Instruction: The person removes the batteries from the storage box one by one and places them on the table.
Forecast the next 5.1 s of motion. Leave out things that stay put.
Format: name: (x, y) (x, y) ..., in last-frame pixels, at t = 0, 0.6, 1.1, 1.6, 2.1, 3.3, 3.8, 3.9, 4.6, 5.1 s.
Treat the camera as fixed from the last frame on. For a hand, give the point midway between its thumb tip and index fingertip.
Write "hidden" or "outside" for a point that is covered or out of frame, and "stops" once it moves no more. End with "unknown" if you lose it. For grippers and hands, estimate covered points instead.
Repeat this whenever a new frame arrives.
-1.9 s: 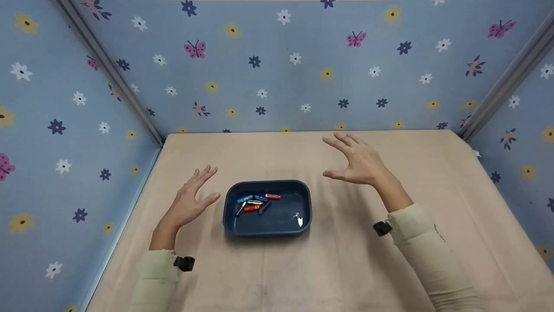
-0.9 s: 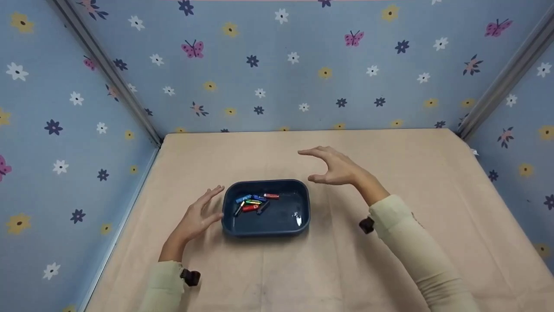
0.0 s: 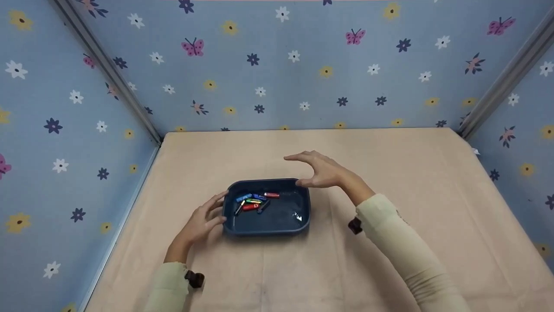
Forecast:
red battery with silver end: (272, 195) (272, 195) (272, 195) (272, 195) (272, 195) (272, 199) (272, 201) (274, 203) stops
right hand: (285, 167) (277, 172) (270, 178) (267, 187) (268, 193) (265, 198) (265, 200) stops

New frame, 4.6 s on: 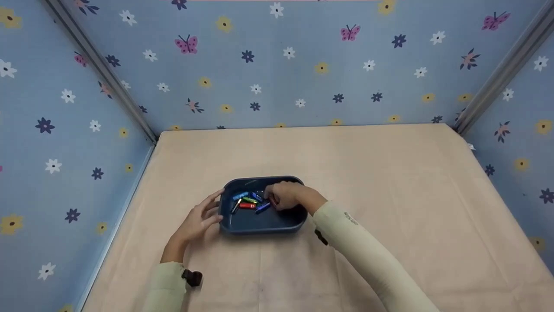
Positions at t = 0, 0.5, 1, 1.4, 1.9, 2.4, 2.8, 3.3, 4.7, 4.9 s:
red battery with silver end: (274, 202) (273, 204) (275, 204) (274, 202) (275, 200) (283, 194) (302, 185) (323, 182) (329, 195) (329, 195)
right hand: (265, 200) (265, 200) (267, 203) (268, 201) (269, 199) (276, 194) (295, 184) (313, 181) (320, 193) (319, 193)

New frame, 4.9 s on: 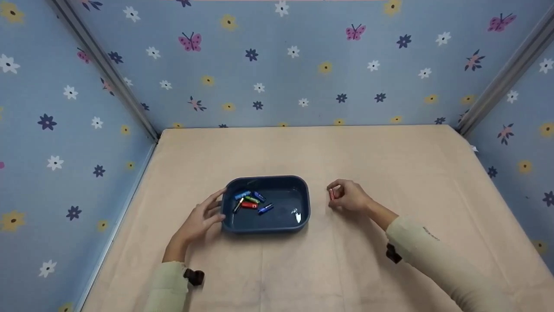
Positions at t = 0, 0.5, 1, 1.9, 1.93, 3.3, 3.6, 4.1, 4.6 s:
right hand: (322, 193) (322, 186) (318, 176) (287, 172) (286, 172) (256, 190) (256, 199) (257, 207) (260, 210)

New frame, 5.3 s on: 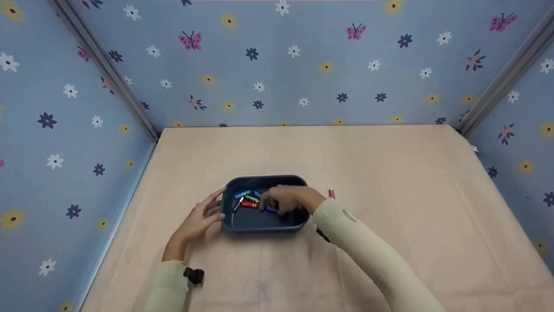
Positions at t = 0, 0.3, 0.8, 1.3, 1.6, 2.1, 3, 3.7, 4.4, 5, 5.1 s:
blue battery: (271, 209) (271, 204) (270, 198) (274, 192) (282, 189) (307, 183) (337, 187) (338, 193) stops
right hand: (264, 208) (263, 203) (262, 196) (265, 189) (273, 187) (299, 180) (329, 185) (330, 191) (328, 193) (330, 182) (331, 180)

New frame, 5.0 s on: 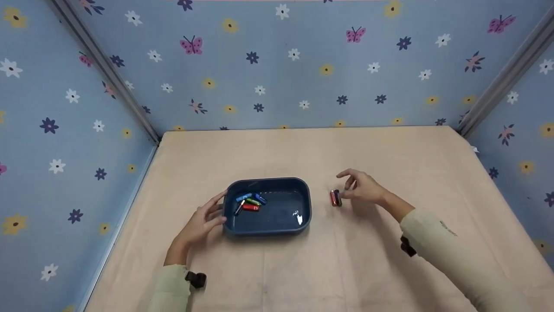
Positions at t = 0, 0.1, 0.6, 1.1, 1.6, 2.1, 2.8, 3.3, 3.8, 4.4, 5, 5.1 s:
right hand: (332, 184) (332, 182) (325, 178) (307, 174) (288, 173) (265, 177) (254, 190) (251, 196) (252, 201) (258, 204) (257, 200) (257, 199)

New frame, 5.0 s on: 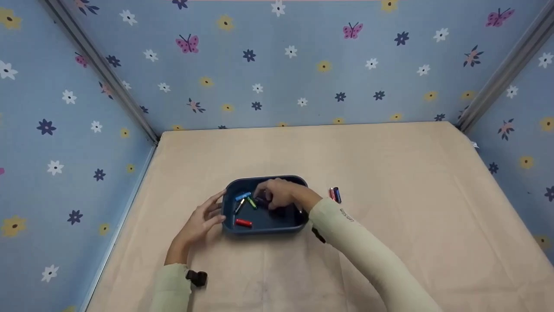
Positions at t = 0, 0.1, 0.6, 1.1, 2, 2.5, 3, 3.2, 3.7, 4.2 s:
dark blue battery: (262, 201) (261, 200) (263, 200) (272, 191) (293, 186) (315, 181) (336, 178) (338, 180) (342, 191) (342, 194)
right hand: (256, 199) (256, 197) (257, 197) (266, 189) (286, 183) (308, 180) (329, 177) (332, 178) (334, 189) (333, 192)

